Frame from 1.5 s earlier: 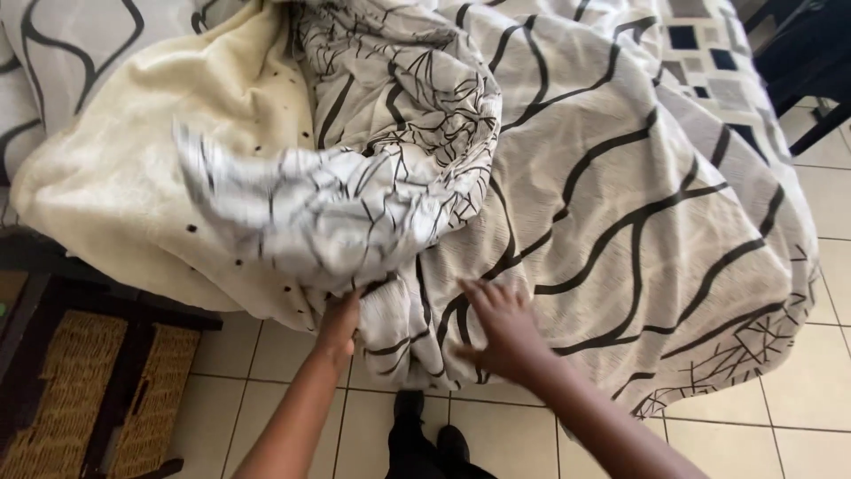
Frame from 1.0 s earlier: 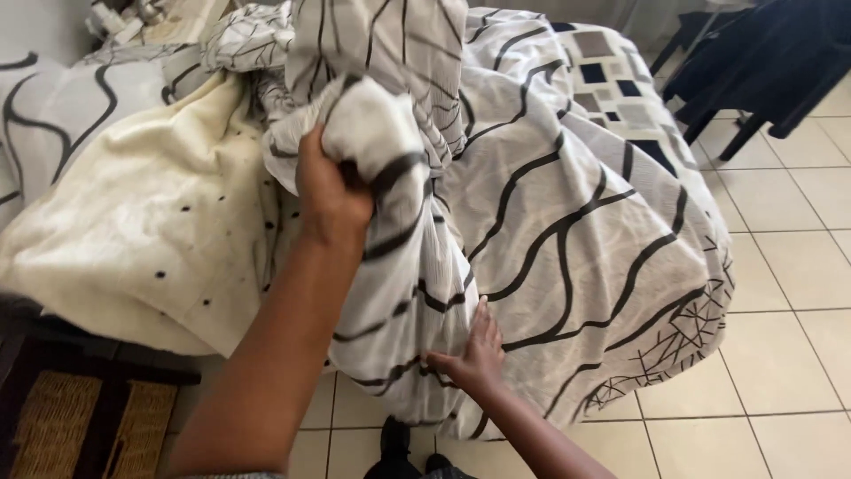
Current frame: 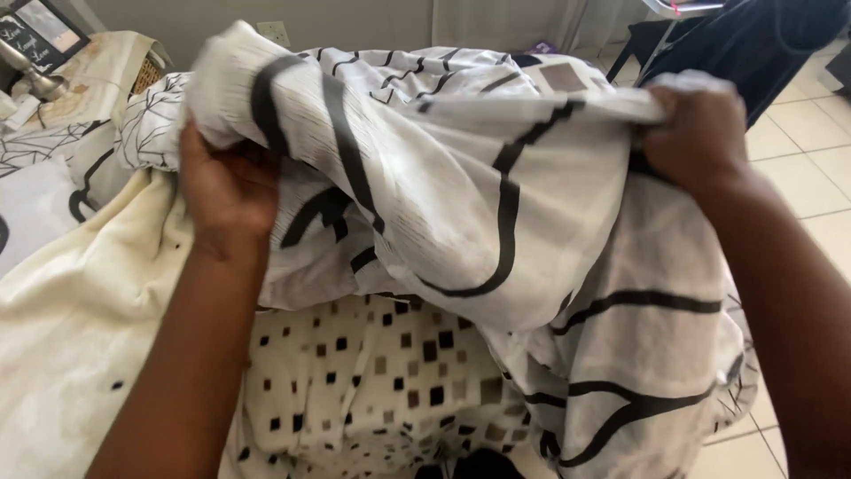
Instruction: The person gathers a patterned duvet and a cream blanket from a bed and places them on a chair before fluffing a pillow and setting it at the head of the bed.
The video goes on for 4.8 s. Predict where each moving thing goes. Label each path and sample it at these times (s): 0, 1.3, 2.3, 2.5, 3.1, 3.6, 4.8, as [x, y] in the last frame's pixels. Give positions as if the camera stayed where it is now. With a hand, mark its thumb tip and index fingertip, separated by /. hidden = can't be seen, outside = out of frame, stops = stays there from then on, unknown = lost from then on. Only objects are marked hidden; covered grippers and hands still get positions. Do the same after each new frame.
white duvet with black line pattern: [472, 220] [430, 194] [659, 216] [686, 219] outside [831, 185] [491, 184]
left hand: [187, 112]/[224, 89] [414, 204]/[434, 174] [828, 393]/outside [845, 421]/outside outside outside [313, 52]/[282, 35]
right hand: [645, 123]/[643, 96] [557, 133]/[565, 94] outside outside outside outside [611, 197]/[641, 131]

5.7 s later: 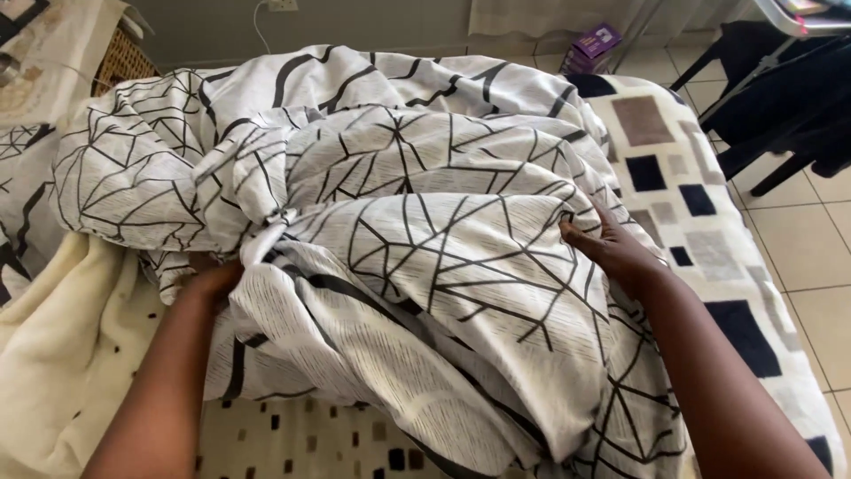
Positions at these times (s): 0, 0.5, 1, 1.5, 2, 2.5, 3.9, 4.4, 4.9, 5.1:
white duvet with black line pattern: [399, 246] [383, 237] [392, 237] [443, 232] [462, 243] [457, 233] [770, 285] [786, 305] [795, 307] [817, 301]
left hand: [245, 242]/[180, 248] [249, 262]/[193, 257] [335, 205]/[323, 174] [524, 216]/[527, 188] [475, 245]/[462, 190] [379, 232]/[356, 215] [652, 162]/[645, 121] [758, 144]/[765, 106] outside [845, 290]/[849, 228]
right hand: [562, 231]/[582, 194] [556, 228]/[613, 195] [563, 228]/[583, 223] [590, 199]/[552, 205] [544, 244]/[557, 233] [579, 253]/[566, 249] outside outside outside outside

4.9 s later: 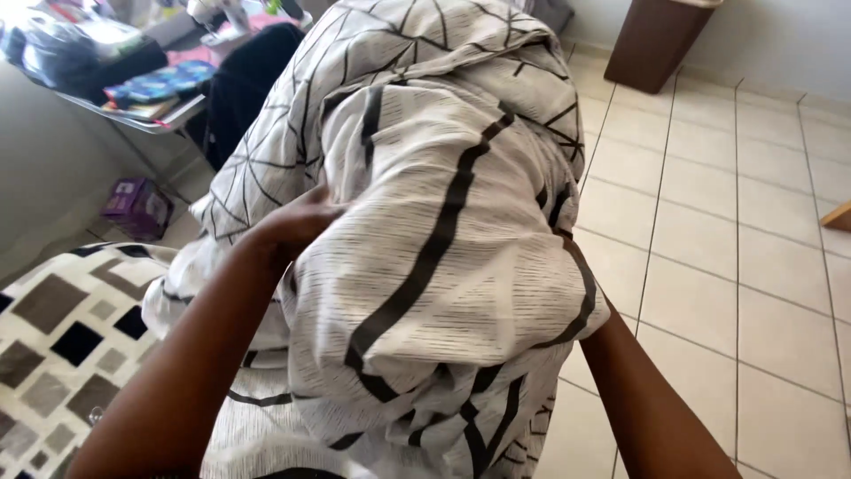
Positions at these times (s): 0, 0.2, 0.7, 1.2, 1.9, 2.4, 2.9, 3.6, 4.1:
white duvet with black line pattern: [412, 246] [425, 229] [462, 208] [477, 178] [479, 115] [443, 81] [428, 78] [440, 79] [459, 101]
left hand: [364, 202]/[361, 168] [409, 224]/[395, 186] [435, 195]/[425, 163] [456, 164]/[425, 152] [440, 115]/[409, 97] [411, 77]/[389, 49] [405, 56]/[367, 14] [423, 46]/outside [447, 79]/[414, 56]
right hand: [521, 218]/[512, 215] [532, 227]/[524, 225] [549, 197]/[543, 200] [553, 175]/[550, 171] [553, 108]/[552, 97] [510, 81]/[506, 75] [497, 77]/[490, 79] [500, 119]/[495, 119] [508, 111]/[508, 115]

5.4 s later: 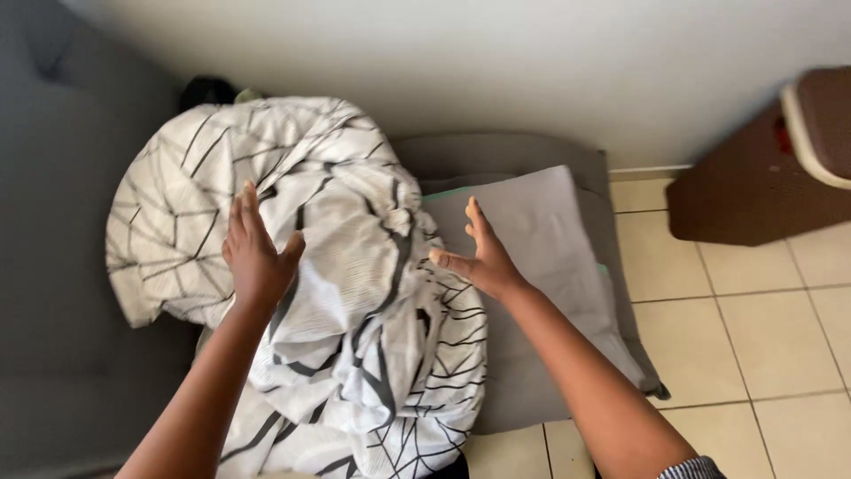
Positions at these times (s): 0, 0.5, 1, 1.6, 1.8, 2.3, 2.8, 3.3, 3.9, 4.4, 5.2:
left hand: [302, 238]/[248, 186] [645, 228]/[648, 136] outside outside unknown
right hand: [436, 257]/[477, 199] [683, 303]/[793, 260] outside outside unknown

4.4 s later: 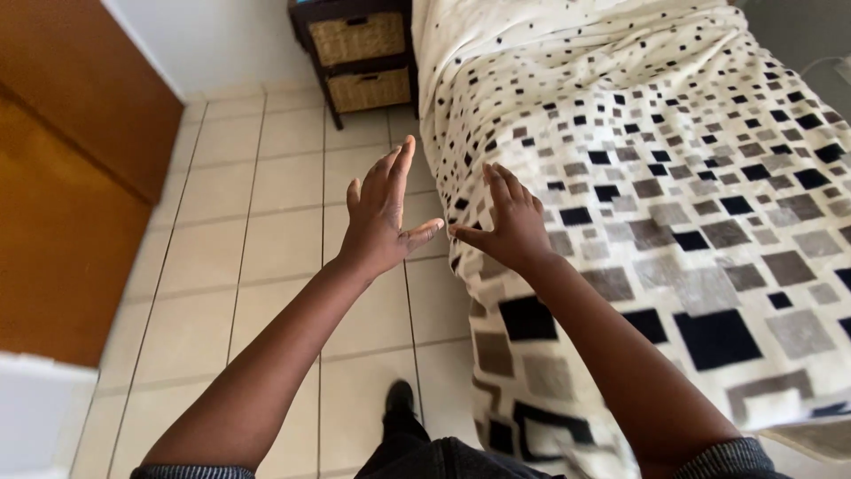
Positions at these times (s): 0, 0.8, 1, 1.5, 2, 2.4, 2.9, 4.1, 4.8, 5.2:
cream blanket with square pattern: [638, 186] [638, 186] [638, 186] [638, 186] [647, 182] [652, 187] [651, 206] [699, 329] [704, 342] [672, 307]
left hand: [442, 225]/[408, 139] [444, 107]/[427, 28] [451, 80]/[434, 4] [456, 36]/outside [457, 29]/outside [454, 27]/[452, 27] [531, 12]/[540, 14] [828, 189]/[840, 184] [727, 82]/[702, 75] [677, 51]/[641, 49]
right hand: [453, 232]/[489, 162] [457, 126]/[495, 76] [462, 108]/[498, 63] [469, 66]/[505, 26] [478, 67]/[518, 36] [486, 71]/[526, 43] [501, 66]/[552, 41] outside [742, 138]/[781, 124] [686, 107]/[726, 87]

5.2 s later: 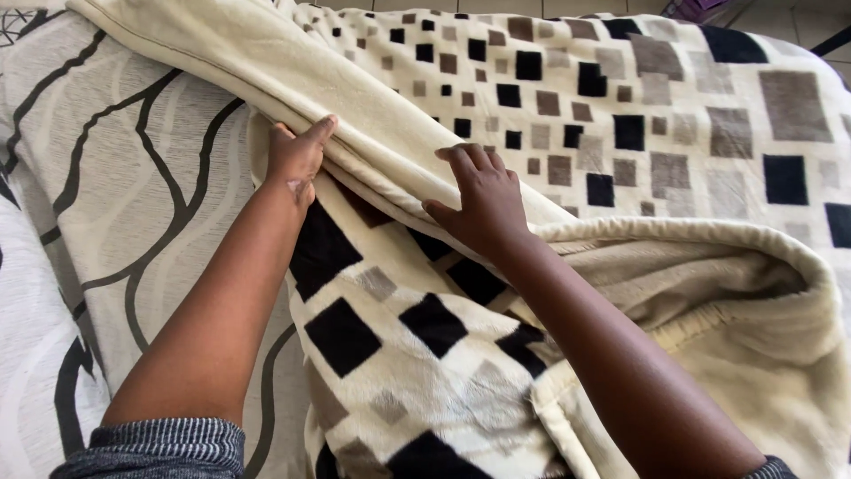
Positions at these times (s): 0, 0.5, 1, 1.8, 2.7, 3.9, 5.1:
cream blanket with square pattern: [532, 253] [536, 247] [607, 264] [643, 258] [661, 284] [706, 260] [809, 368]
left hand: [333, 119]/[286, 128] [311, 107]/[270, 71] [666, 142]/[690, 8] outside [630, 113]/[593, 64] outside outside
right hand: [429, 209]/[441, 155] [437, 215]/[455, 157] [777, 100]/[747, 84] outside [794, 291]/outside outside outside

